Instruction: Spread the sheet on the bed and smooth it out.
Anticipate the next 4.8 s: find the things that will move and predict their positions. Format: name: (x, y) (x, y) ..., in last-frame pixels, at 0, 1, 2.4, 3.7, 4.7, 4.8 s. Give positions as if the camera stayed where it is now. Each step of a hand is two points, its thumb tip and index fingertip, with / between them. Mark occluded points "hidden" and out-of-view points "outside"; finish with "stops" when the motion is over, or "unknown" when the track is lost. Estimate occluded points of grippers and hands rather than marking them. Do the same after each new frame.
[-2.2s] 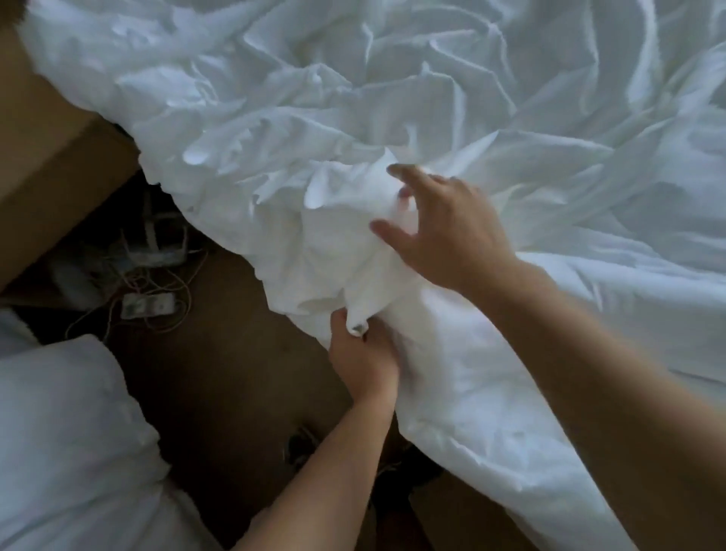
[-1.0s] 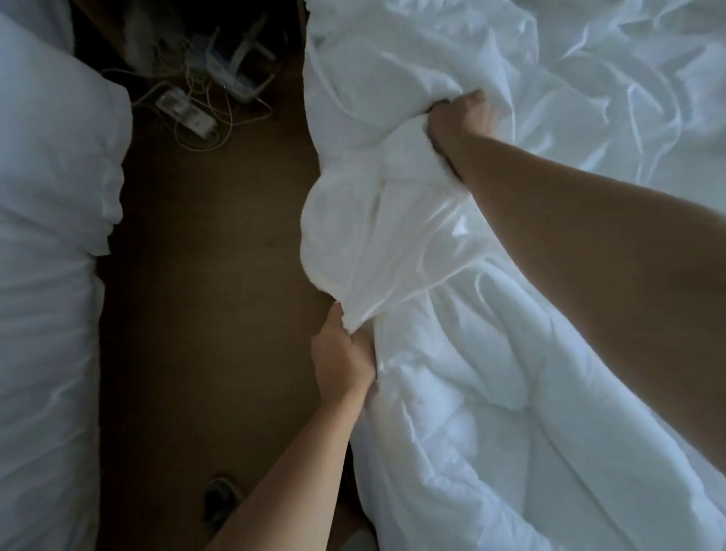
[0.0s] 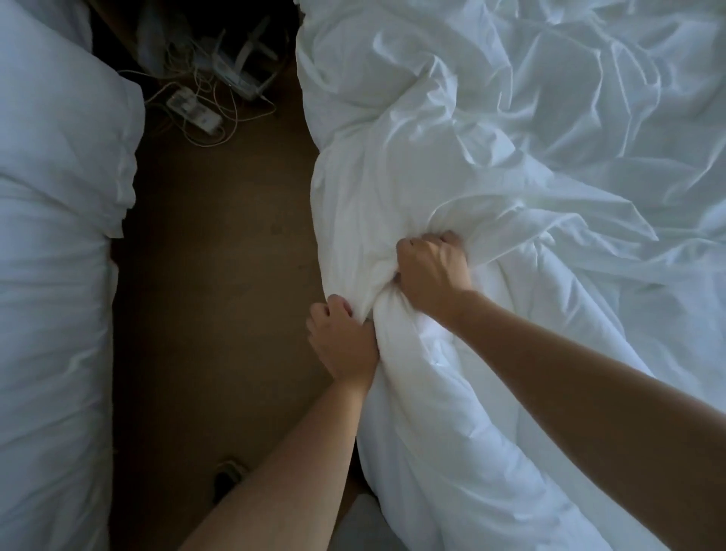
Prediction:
white sheet (duvet cover): (510, 131) (528, 214) (628, 280) (564, 225) (531, 160) (519, 152)
white quilted duvet: (522, 420) (693, 519) outside outside hidden hidden
left hand: (362, 329)/(351, 319) (356, 414)/(359, 376) (422, 450)/(425, 458) (459, 338)/(432, 347) (415, 352)/(396, 342) (378, 268)/(364, 263)
right hand: (409, 266)/(409, 266) (400, 390)/(421, 371) (478, 528)/(494, 529) (427, 167)/(478, 144) (388, 249)/(417, 221) (406, 235)/(409, 226)

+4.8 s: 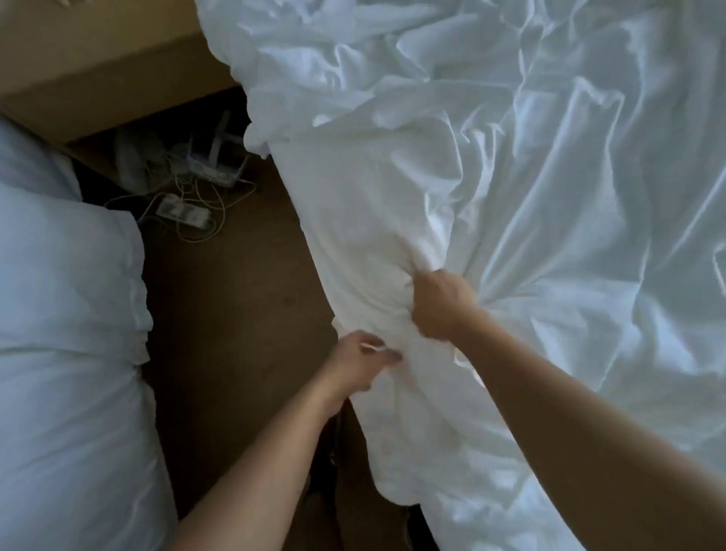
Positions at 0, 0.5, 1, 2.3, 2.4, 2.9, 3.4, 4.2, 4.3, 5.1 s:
white sheet (duvet cover): (510, 199) (459, 96) (424, 70) (355, 94) (348, 93) (282, 39) (291, 35) (312, 35) (314, 32) (349, 136)
left hand: (408, 350)/(392, 343) (358, 222)/(353, 215) (332, 183)/(341, 193) (255, 198)/(274, 210) (236, 207)/(265, 213) (221, 200)/(238, 236) (249, 251)/(259, 260) (280, 260)/(285, 262) (256, 218)/(258, 222) (250, 204)/(272, 244)
right hand: (424, 302)/(423, 289) (334, 173)/(367, 167) (329, 156)/(347, 181) (268, 164)/(295, 165) (270, 162)/(305, 174) (264, 98)/(279, 90) (250, 55)/(268, 60) (264, 39)/(280, 45) (265, 45)/(279, 48) unknown

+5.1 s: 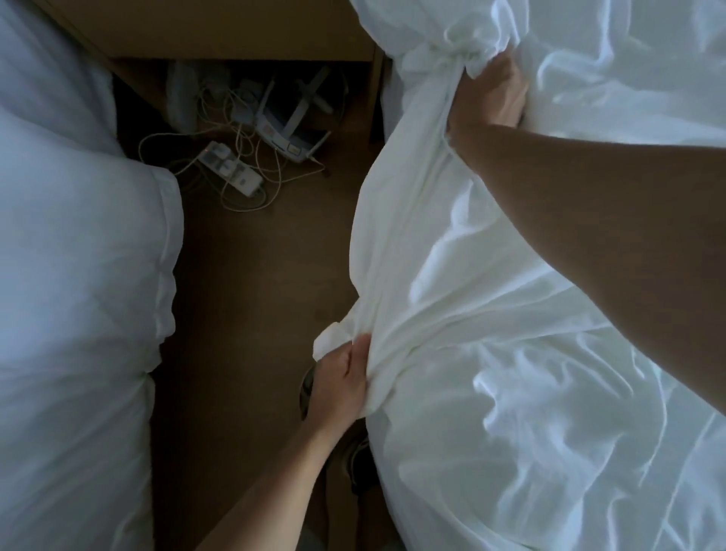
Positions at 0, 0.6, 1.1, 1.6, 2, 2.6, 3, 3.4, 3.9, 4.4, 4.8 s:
white sheet (duvet cover): (533, 295) (591, 279) (601, 386) (570, 474) (639, 508) (672, 496) (642, 513) (581, 473) (596, 512) outside outside
left hand: (365, 329)/(367, 369) (425, 353)/(411, 354) (450, 479)/(465, 501) (436, 506)/(425, 467) (519, 503)/(487, 460) (485, 536)/(463, 512) outside outside outside outside outside

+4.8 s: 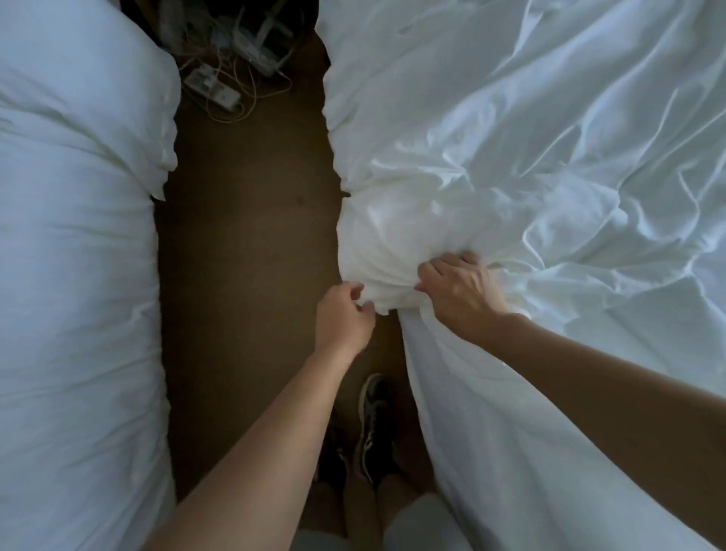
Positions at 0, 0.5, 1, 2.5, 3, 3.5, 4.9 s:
white sheet (duvet cover): (522, 148) (530, 177) (561, 183) (589, 220) (583, 190) (526, 176) (599, 189)
white quilted duvet: (647, 341) (647, 341) (668, 370) (704, 374) (631, 401) (613, 381) (656, 404)
left hand: (370, 296)/(363, 282) (395, 298)/(401, 293) (459, 368)/(443, 360) (477, 325)/(454, 312) (473, 323)/(465, 320) (479, 321)/(461, 306) (540, 490)/(564, 487)
right hand: (426, 279)/(435, 286) (459, 375)/(479, 381) (487, 377)/(508, 376) (515, 370)/(528, 370) (493, 283)/(510, 265) (441, 265)/(453, 240) (499, 185)/(497, 178)

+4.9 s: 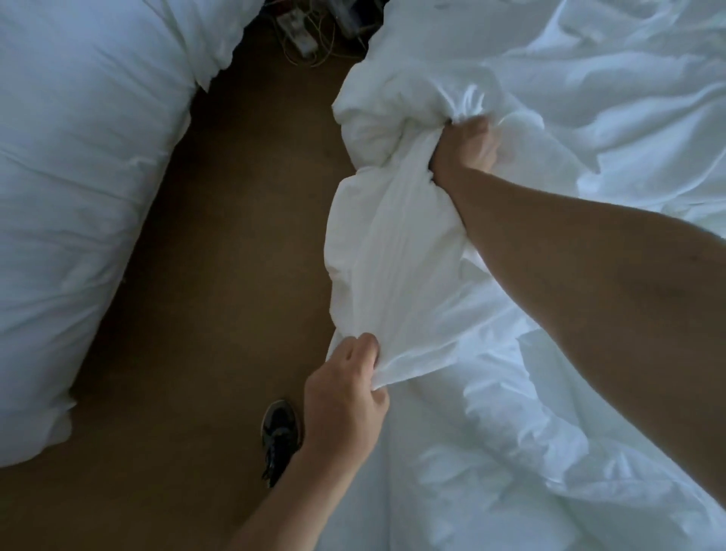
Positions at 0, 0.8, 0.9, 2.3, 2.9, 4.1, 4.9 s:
white sheet (duvet cover): (522, 114) (571, 220) (577, 216) (524, 201) (487, 164) (526, 187) (565, 219)
white quilted duvet: (556, 432) (636, 467) (684, 502) (579, 473) (499, 425) (564, 441) outside
left hand: (360, 385)/(371, 370) (389, 307)/(394, 291) (379, 286)/(378, 277) (350, 313)/(357, 294) (343, 306)/(344, 289) (368, 353)/(364, 333) (426, 406)/(452, 397)
right hand: (461, 124)/(468, 125) (440, 416)/(424, 388) (464, 475)/(430, 440) (345, 397)/(357, 387) (395, 165)/(399, 179) (427, 335)/(462, 336) (525, 488)/(554, 499)

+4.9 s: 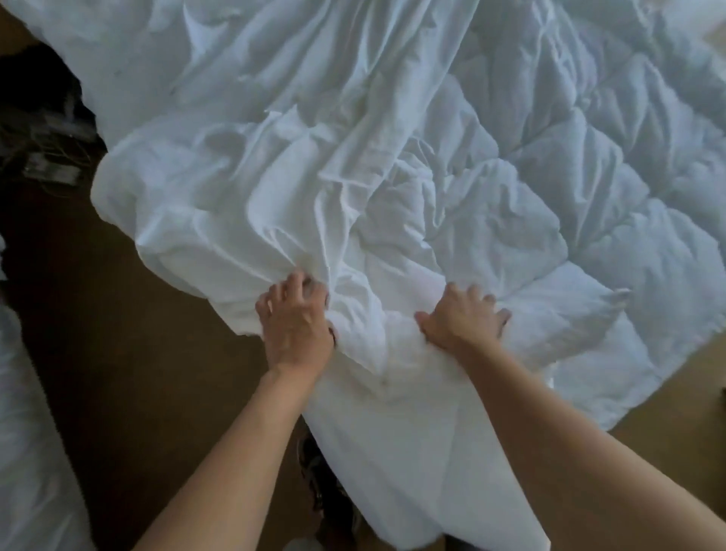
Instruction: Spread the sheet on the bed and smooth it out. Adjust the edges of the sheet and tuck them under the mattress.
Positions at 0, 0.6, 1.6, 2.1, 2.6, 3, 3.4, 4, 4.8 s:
white sheet (duvet cover): (261, 142) (258, 43) (258, 43) (258, 43) (258, 43) (258, 43) (258, 43) (258, 43) (321, 50)
white quilted duvet: (556, 216) (574, 197) stops
left hand: (311, 323)/(321, 303) (506, 314)/(515, 317) unknown
right hand: (420, 312)/(449, 303) (599, 316)/(591, 325) outside outside outside outside outside outside outside

